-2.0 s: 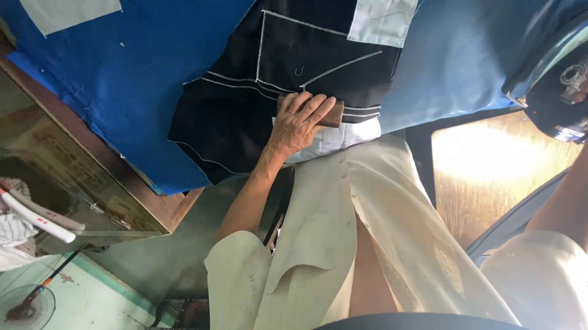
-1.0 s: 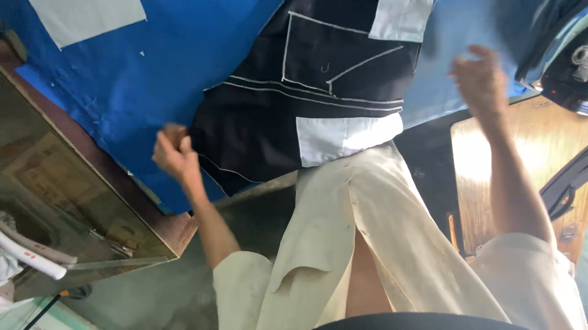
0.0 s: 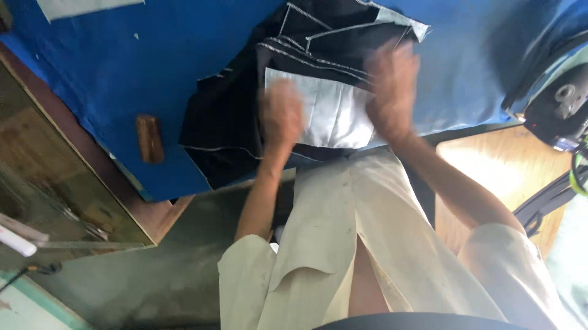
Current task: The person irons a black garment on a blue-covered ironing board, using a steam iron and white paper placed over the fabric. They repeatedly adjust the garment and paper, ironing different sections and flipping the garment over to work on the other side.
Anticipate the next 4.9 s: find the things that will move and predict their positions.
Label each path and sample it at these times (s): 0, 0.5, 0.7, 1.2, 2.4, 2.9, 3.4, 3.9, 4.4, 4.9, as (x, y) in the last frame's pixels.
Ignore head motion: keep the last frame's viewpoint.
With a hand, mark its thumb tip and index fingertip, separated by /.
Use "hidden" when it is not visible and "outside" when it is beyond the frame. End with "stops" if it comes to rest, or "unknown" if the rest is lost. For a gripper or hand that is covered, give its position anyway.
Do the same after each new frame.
black garment with white pocket linings: (299, 92) (291, 88) (287, 88) (293, 89) (291, 92) (291, 90) (296, 90) (297, 87) (294, 88) (287, 92)
steam iron: (554, 99) (554, 99) (566, 100) (475, 116) (363, 107) (376, 118) (396, 109) (420, 127) (487, 140) (364, 121)
left hand: (296, 97)/(288, 79) (284, 138)/(276, 126) (276, 157)/(270, 149) (311, 111)/(303, 94) (296, 93)/(293, 72) (296, 94)/(292, 73) (297, 95)/(293, 74) (299, 95)/(295, 73) (375, 61)/(381, 29) (288, 114)/(269, 111)
right hand: (373, 76)/(377, 57) (519, 64)/(516, 67) outside (487, 114)/(472, 115) (335, 98)/(356, 112) (348, 116)/(370, 124) (356, 103)/(381, 119) (386, 117)/(408, 136) (457, 139)/(469, 131) (345, 141)/(368, 128)

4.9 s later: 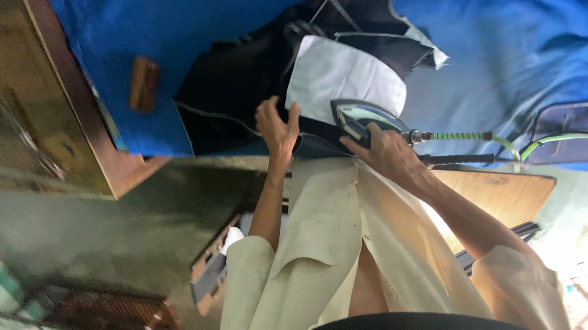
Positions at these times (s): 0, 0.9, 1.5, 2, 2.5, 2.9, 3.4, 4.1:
black garment with white pocket linings: (299, 82) (296, 80) (295, 77) (296, 78) (310, 83) (315, 82) (295, 89) (295, 84)
steam iron: (372, 126) (357, 128) (363, 130) (386, 138) (456, 162) (461, 161) (349, 101) (375, 111)
left hand: (295, 104)/(277, 95) (291, 96)/(291, 108) (291, 94)/(291, 107) (289, 95)/(290, 107) (298, 96)/(286, 84) (331, 106)/(327, 82) (301, 81)/(297, 59) (298, 79)/(301, 57)
right hand: (344, 144)/(368, 138) (327, 149)/(356, 146) (334, 157)/(359, 148) (364, 167)/(385, 157) (428, 177)/(443, 167) (447, 163)/(449, 162) (323, 94)/(333, 107) (356, 91)/(372, 117)

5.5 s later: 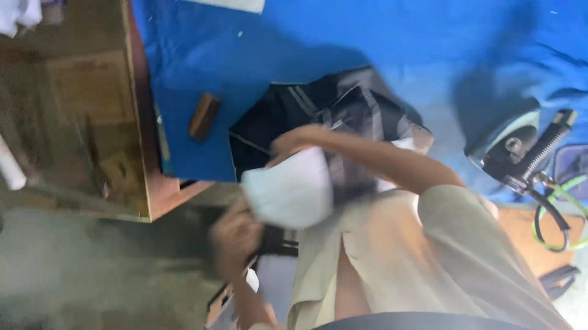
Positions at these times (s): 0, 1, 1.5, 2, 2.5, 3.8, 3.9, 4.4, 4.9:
black garment with white pocket linings: (317, 142) (316, 125) (314, 123) (313, 128) (309, 127) (311, 128) (313, 128) (311, 130) (320, 125)
steam iron: (510, 148) (510, 148) (510, 148) (452, 151) (396, 129) (405, 120) (407, 120) (419, 151) (484, 194)
left hand: (257, 216)/(258, 217) (370, 134)/(382, 119) (348, 126)/(353, 114) (359, 130)/(367, 113) (347, 107)/(353, 89) (357, 106)/(354, 96) (358, 106)/(355, 96) (357, 108)/(355, 96) (382, 136)/(391, 118)
right hand: (260, 163)/(275, 155) (371, 153)/(385, 134) (535, 132)/(578, 139) (440, 156)/(452, 148) (371, 115)/(391, 124) (386, 95)/(396, 109) (390, 91)/(400, 108) (402, 134)/(413, 149) (483, 169)/(483, 187)

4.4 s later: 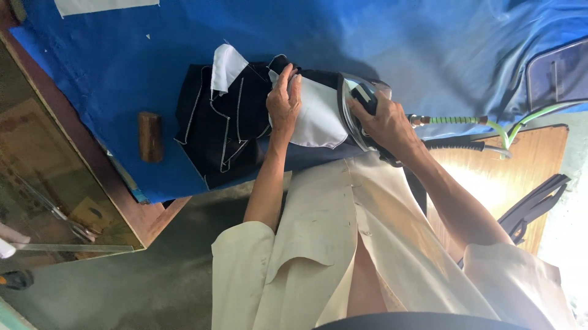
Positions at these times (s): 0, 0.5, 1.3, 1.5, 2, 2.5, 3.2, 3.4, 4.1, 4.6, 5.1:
black garment with white pocket linings: (259, 117) (263, 113) (262, 102) (265, 101) (265, 99) (267, 100) (267, 96) (268, 96) (271, 98) (275, 101) (278, 110)
steam iron: (369, 115) (451, 136) (350, 113) (339, 113) (352, 124) (338, 111) (361, 121) (348, 116) (371, 124) (447, 135) (468, 123)
left hand: (300, 78)/(293, 65) (333, 102)/(337, 81) (299, 103)/(290, 88) (291, 99)/(287, 84) (285, 96)/(285, 84) (284, 97)/(285, 86) (282, 95)/(287, 81) (281, 96)/(287, 82) (282, 96)/(287, 83) (289, 100)/(293, 84) (364, 137)/(368, 114)
right hand: (348, 100)/(367, 109) (446, 109)/(451, 126) (330, 126)/(351, 111) (317, 127)/(340, 112) (336, 144)/(357, 133) (310, 133)/(339, 119) (340, 143)/(363, 131) (324, 140)/(349, 128) (349, 158)/(365, 138) (420, 160)/(421, 134) (456, 112)/(460, 128)

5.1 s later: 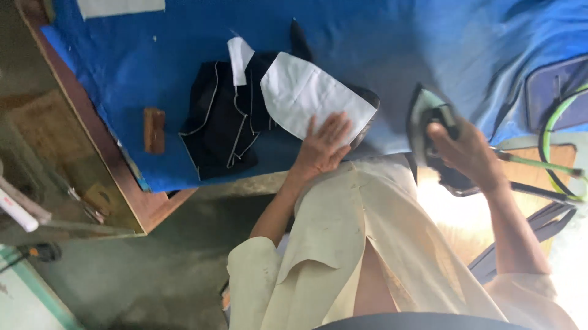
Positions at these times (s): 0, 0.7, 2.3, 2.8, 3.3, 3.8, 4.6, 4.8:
black garment with white pocket linings: (266, 112) (264, 113) (264, 113) (267, 109) (265, 108) (255, 105) (259, 69) (274, 70)
steam iron: (439, 136) (322, 104) (333, 89) (400, 107) (474, 101) (548, 95) stops
left hand: (347, 143)/(350, 121) (287, 86)/(294, 66) (284, 98)/(286, 81) (206, 115)/(199, 103) (246, 62)/(231, 66) (180, 112)/(188, 104) (228, 167)/(227, 165) (263, 155)/(264, 151)
right hand: (430, 124)/(439, 140) (308, 83)/(328, 101) (319, 48)/(334, 75) (421, 95)/(418, 70) unknown

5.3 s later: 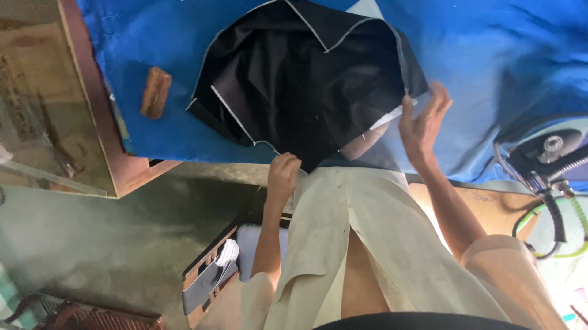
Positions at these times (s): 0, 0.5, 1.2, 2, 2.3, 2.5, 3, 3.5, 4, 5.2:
black garment with white pocket linings: (308, 82) (311, 74) (318, 77) (324, 83) (320, 86) (321, 89) (321, 89) (306, 85) (293, 91) (305, 80)
white paper sheet: hidden hidden outside (231, 2) (264, 35) (286, 50) (316, 74) (342, 95) stops
left hand: (300, 165)/(300, 163) (321, 107)/(322, 86) outside (206, 57)/(211, 58) (267, 74)/(273, 72) (301, 83)/(302, 83) (323, 101)/(325, 101) (341, 159)/(331, 146) (300, 134)/(295, 139) (273, 116)/(269, 118)
right hand: (407, 99)/(430, 86) (333, 130)/(332, 103) (374, 137)/(364, 139) (366, 124)/(367, 131) (370, 126)/(377, 128) (405, 135)/(407, 131) (385, 110)/(386, 101) (396, 131)/(396, 128) (350, 159)/(340, 155) (309, 97)/(285, 105)

